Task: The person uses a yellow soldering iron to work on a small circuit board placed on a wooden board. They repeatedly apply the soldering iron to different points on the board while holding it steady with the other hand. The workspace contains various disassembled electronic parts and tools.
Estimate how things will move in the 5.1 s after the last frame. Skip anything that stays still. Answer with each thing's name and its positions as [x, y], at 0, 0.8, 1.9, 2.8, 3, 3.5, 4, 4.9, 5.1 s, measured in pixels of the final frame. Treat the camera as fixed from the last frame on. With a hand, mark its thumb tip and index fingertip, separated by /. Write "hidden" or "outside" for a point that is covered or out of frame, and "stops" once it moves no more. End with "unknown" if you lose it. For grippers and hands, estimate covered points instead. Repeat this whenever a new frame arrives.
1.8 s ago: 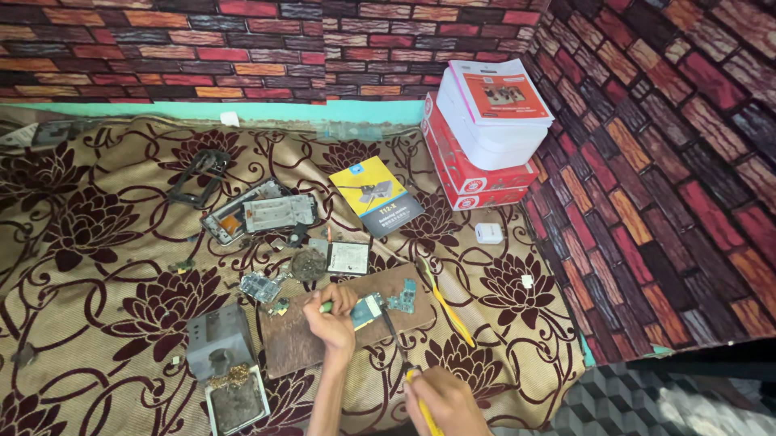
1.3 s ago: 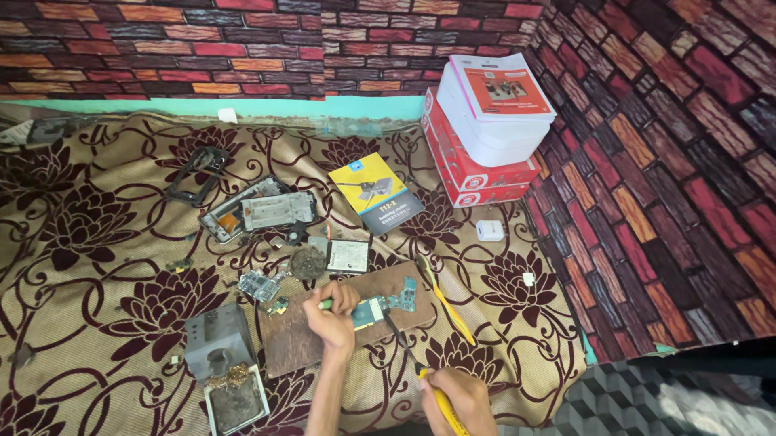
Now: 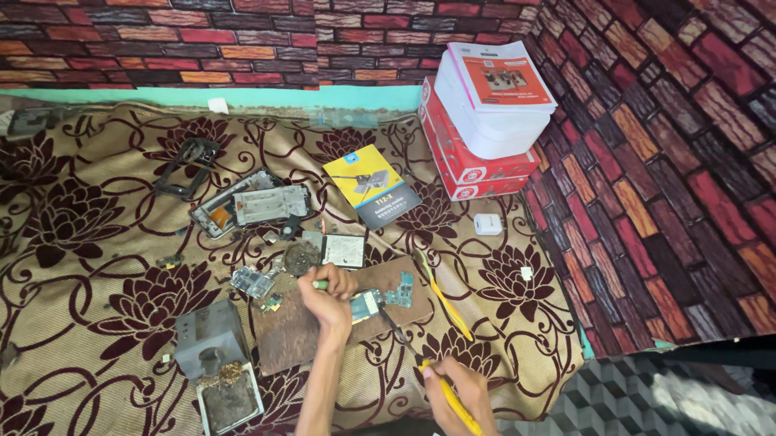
yellow soldering iron: [428, 366] [427, 366] [423, 368] [411, 382] [407, 385] [417, 404] [419, 397] [420, 385] [421, 384]
right hand: [430, 373]/[436, 377] [430, 368]/[435, 377] [424, 375]/[430, 373] [407, 392]/[414, 390] [399, 392]/[406, 382] [419, 402]/[422, 399] [422, 399]/[425, 402] [423, 392]/[430, 394] [423, 390]/[428, 390]

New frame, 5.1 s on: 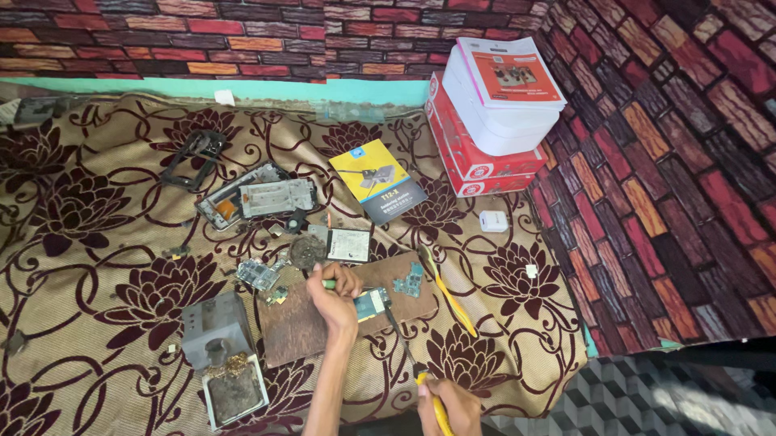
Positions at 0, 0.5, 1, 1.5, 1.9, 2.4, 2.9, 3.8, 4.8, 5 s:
yellow soldering iron: [423, 379] [423, 375] [413, 378] [415, 375] [425, 368] [421, 371] [423, 370] [433, 363] [430, 363] [440, 355]
right hand: [425, 385]/[430, 385] [426, 380]/[430, 387] [409, 388]/[413, 374] [412, 383]/[416, 380] [428, 375]/[433, 379] [417, 382]/[423, 379] [419, 382]/[426, 379] [438, 370]/[441, 373] [435, 370]/[439, 372] [444, 361]/[445, 365]

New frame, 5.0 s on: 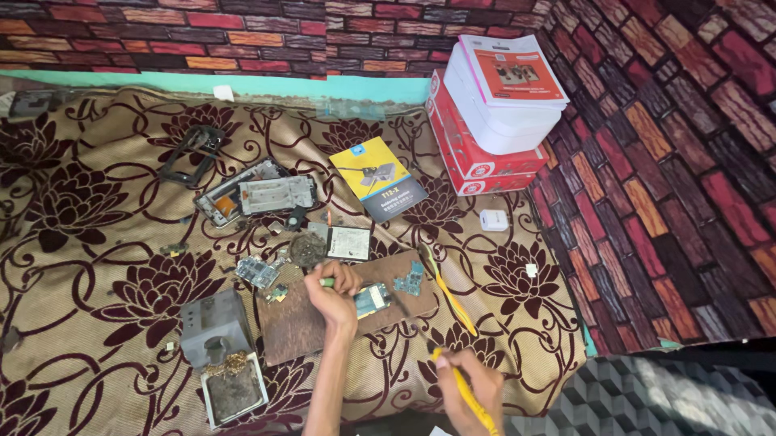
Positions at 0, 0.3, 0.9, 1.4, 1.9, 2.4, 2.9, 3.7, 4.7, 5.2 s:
yellow soldering iron: [439, 354] [412, 285] [364, 253] [365, 257] [365, 253] [358, 253] [422, 255] [439, 360] [431, 374] [441, 364]
green-handled screwdriver: [327, 281] [331, 284] [339, 286] [334, 282] [334, 283] [336, 282] [335, 282] [330, 286] [318, 294] [325, 292]
left hand: [315, 266]/[334, 288] [320, 273]/[337, 291] [326, 274]/[344, 293] [325, 267]/[340, 286] [324, 268]/[340, 287] [325, 266]/[341, 285] [324, 265]/[339, 285] [322, 274]/[336, 292] [308, 282]/[325, 302] [314, 280]/[330, 298]
right hand: [443, 359]/[444, 364] [415, 289]/[416, 293] [354, 251]/[361, 252] [353, 252]/[359, 252] [356, 249]/[363, 252] [347, 250]/[355, 251] [427, 258]/[427, 267] [443, 367]/[444, 371] [433, 382]/[439, 380] [446, 370]/[448, 376]

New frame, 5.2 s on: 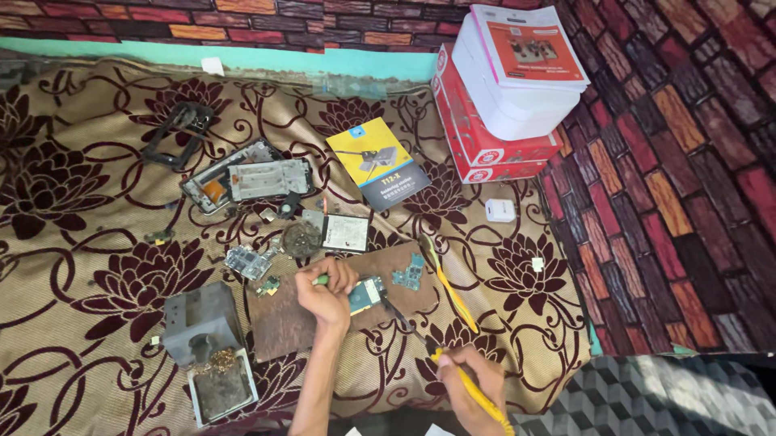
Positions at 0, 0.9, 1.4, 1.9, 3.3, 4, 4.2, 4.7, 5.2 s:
yellow soldering iron: [439, 355] [437, 357] [430, 366] [432, 361] [426, 372] [436, 367] [442, 364] [417, 381] [428, 378]
right hand: [445, 361]/[446, 367] [442, 363]/[442, 367] [427, 373]/[434, 371] [436, 368]/[440, 375] [426, 379]/[433, 385] [445, 372]/[443, 380] [453, 364]/[447, 376] [417, 390]/[422, 385] [432, 383]/[438, 391]

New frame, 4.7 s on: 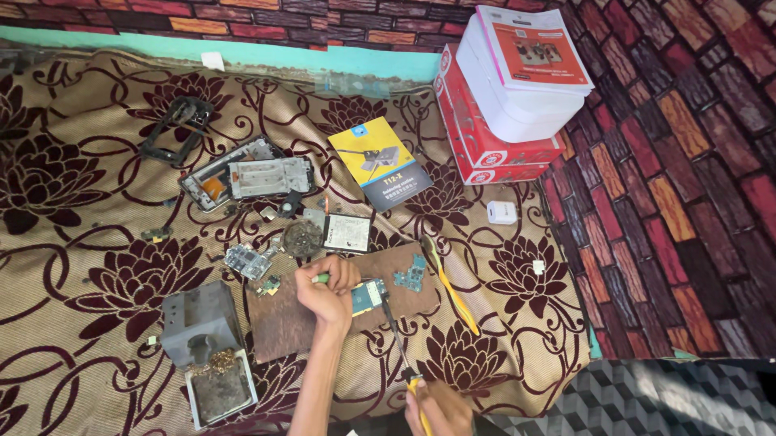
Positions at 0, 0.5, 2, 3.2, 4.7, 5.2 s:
yellow soldering iron: [415, 383] [427, 379] [413, 382] [438, 334] [424, 373] [453, 358]
right hand: [414, 392]/[419, 386] [430, 384]/[436, 393] [412, 394]/[418, 386] [440, 334]/[455, 344] [427, 385]/[431, 376] [457, 365]/[464, 368]

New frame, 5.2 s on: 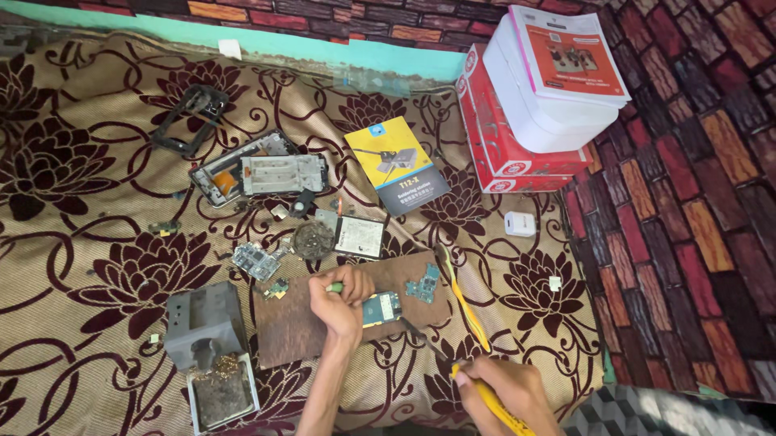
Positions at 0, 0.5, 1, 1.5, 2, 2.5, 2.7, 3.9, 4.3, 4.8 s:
yellow soldering iron: [460, 371] [444, 367] [442, 366] [453, 361] [438, 376] [434, 382] [435, 378] [416, 388] [458, 367] [471, 341]
right hand: [463, 378]/[470, 382] [448, 377]/[455, 378] [446, 376]/[453, 379] [456, 367]/[464, 372] [437, 386]/[447, 387] [439, 409]/[433, 394] [445, 420]/[435, 395] [412, 393]/[422, 390] [458, 376]/[466, 375] [480, 340]/[485, 347]

